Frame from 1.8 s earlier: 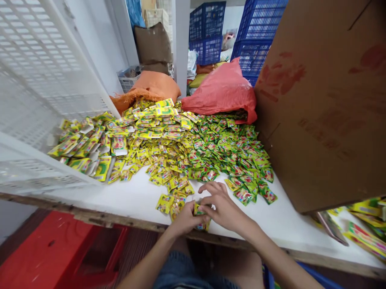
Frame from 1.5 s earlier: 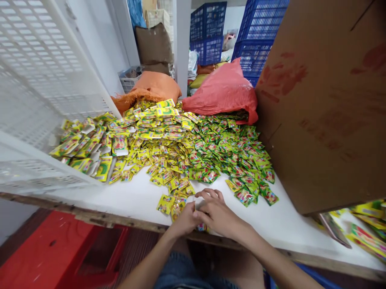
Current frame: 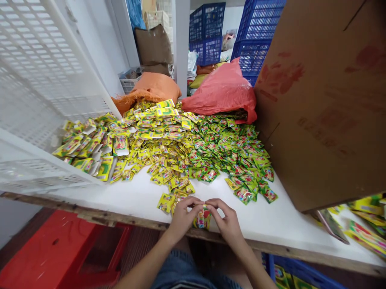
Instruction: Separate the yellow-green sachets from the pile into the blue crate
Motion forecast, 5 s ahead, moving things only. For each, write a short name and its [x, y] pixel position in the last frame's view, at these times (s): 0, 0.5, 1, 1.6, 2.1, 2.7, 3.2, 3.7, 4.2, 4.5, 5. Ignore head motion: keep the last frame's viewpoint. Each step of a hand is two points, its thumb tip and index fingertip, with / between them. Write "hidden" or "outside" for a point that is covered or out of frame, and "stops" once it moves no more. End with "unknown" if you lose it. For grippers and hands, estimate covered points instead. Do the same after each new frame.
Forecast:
small yellow-green carton: [121, 145] [121, 145] [118, 143] [183, 201] [171, 207] [171, 204] [187, 209] [186, 213] [192, 218] [199, 216] [201, 216]
bunch of yellow-green sachets: hidden hidden hidden hidden [191, 187] [198, 173] [206, 217] [207, 211] [196, 202] [202, 200] [203, 202]
left hand: [203, 205]/[205, 204] [184, 190]/[180, 176] [129, 148]/[120, 143] [169, 191]/[171, 179] [174, 195]/[174, 191] [176, 195]/[175, 191] [195, 201]/[195, 196] [197, 206]/[198, 206] [203, 216]/[205, 213] [212, 215]/[213, 210] [212, 217]/[211, 212]

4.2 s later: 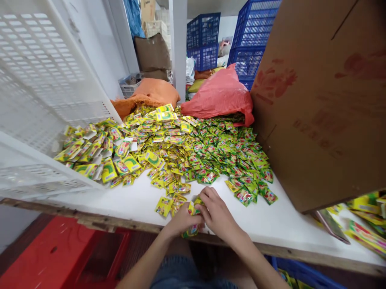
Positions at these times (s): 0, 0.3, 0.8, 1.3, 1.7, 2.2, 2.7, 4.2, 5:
small yellow-green carton: [192, 222] [199, 220] [201, 219] [200, 215] [200, 215] [199, 215] [200, 219] hidden hidden
small yellow-green carton: [153, 159] [153, 159] [153, 159] [153, 159] [153, 159] [153, 159] [153, 159] [150, 170] [165, 190]
left hand: [203, 220]/[205, 217] [211, 218]/[213, 213] [212, 220]/[211, 216] [209, 215]/[201, 194] [200, 211]/[199, 202] [198, 211]/[199, 204] [198, 209]/[200, 208] [158, 176]/[157, 171] [174, 196]/[174, 193]
right hand: [199, 204]/[197, 207] [207, 202]/[204, 198] [205, 206]/[205, 204] [205, 211]/[203, 215] [207, 211]/[202, 207] [206, 209]/[205, 208] [206, 211]/[203, 209] [210, 191]/[208, 186] [222, 183]/[225, 184]

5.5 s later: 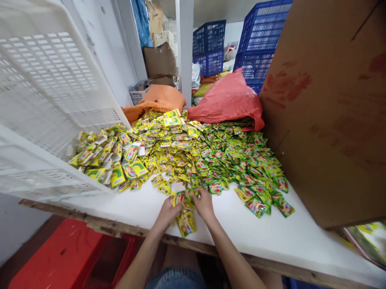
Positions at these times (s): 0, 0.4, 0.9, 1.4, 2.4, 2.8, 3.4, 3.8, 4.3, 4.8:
small yellow-green carton: [179, 197] [193, 204] [219, 223] [227, 226] [229, 227] [224, 226] [222, 227] [223, 226] [223, 226] [231, 232]
bunch of yellow-green sachets: [194, 194] [207, 194] [246, 210] [234, 218] [233, 216] hidden hidden hidden hidden hidden
smartphone: [366, 247] [366, 247] [366, 247] [366, 247] [366, 247] [366, 247] [381, 241] outside outside outside
left hand: [184, 203]/[184, 197] [198, 211]/[196, 202] [227, 229]/[224, 226] [231, 234]/[229, 235] [236, 234]/[232, 229] [231, 230]/[228, 225] [230, 226]/[223, 221] [229, 226]/[222, 216] [229, 225]/[222, 217] [230, 229]/[221, 209]
right hand: [192, 193]/[193, 191] [203, 198]/[202, 191] [247, 207]/[244, 206] [237, 221]/[231, 218] [239, 219]/[237, 216] [247, 224]/[242, 219] [355, 242]/outside [385, 280]/outside outside [241, 241]/[241, 229]

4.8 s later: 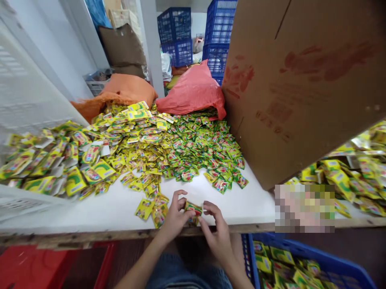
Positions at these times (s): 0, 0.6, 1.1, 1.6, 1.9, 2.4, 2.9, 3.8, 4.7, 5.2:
small yellow-green carton: hidden hidden hidden hidden hidden hidden [138, 143] [146, 203] [127, 211] [139, 212]
bunch of yellow-green sachets: hidden hidden hidden hidden hidden hidden hidden [185, 178] [161, 209] [160, 215]
left hand: [195, 211]/[188, 195] [189, 209]/[191, 202] [188, 211]/[192, 207] [187, 207]/[191, 206] [187, 215]/[190, 202] [148, 168]/[150, 163] [138, 151]/[138, 144] [150, 192]/[151, 187] [130, 198]/[132, 192] [146, 201]/[146, 194]
right hand: [204, 218]/[204, 208] [201, 209]/[196, 203] [196, 211]/[191, 207] [197, 209]/[193, 207] [200, 215]/[195, 210] unknown

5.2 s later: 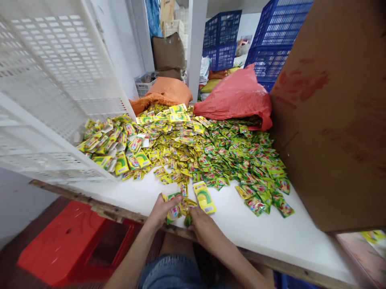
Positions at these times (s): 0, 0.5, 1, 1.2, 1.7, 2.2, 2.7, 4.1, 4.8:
small yellow-green carton: [173, 206] [205, 219] [204, 217] [204, 218] [207, 219] [212, 219] [214, 222] [215, 223] hidden
bunch of yellow-green sachets: [189, 215] [213, 204] [208, 203] [210, 204] hidden hidden hidden hidden hidden
left hand: [181, 198]/[181, 191] [220, 226]/[219, 211] [214, 218]/[213, 211] [215, 218]/[214, 210] [217, 221]/[219, 209] [223, 218]/[222, 208] [213, 215]/[204, 197] [215, 212]/[218, 213] [210, 201]/[206, 188]
right hand: [196, 228]/[189, 216] [217, 205]/[212, 200] [216, 205]/[212, 202] [213, 207]/[211, 202] [208, 209]/[211, 218] [224, 222]/[226, 207] [224, 221]/[227, 217] [224, 217]/[220, 214] [306, 271]/[306, 261]

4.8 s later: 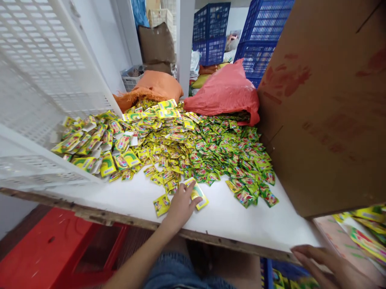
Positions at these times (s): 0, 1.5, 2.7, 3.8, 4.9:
small yellow-green carton: [197, 194] [185, 201] [173, 204] [190, 210] [200, 208]
bunch of yellow-green sachets: hidden [218, 190] [198, 207] [204, 197] [210, 195]
left hand: [200, 197]/[197, 184] [185, 198]/[180, 191] [178, 200]/[175, 189] [195, 209]/[193, 196] [208, 216]/[206, 210]
right hand: [287, 255]/[287, 246] [217, 191]/[219, 184] [200, 204]/[201, 200] [202, 200]/[206, 196] [210, 197]/[208, 191]

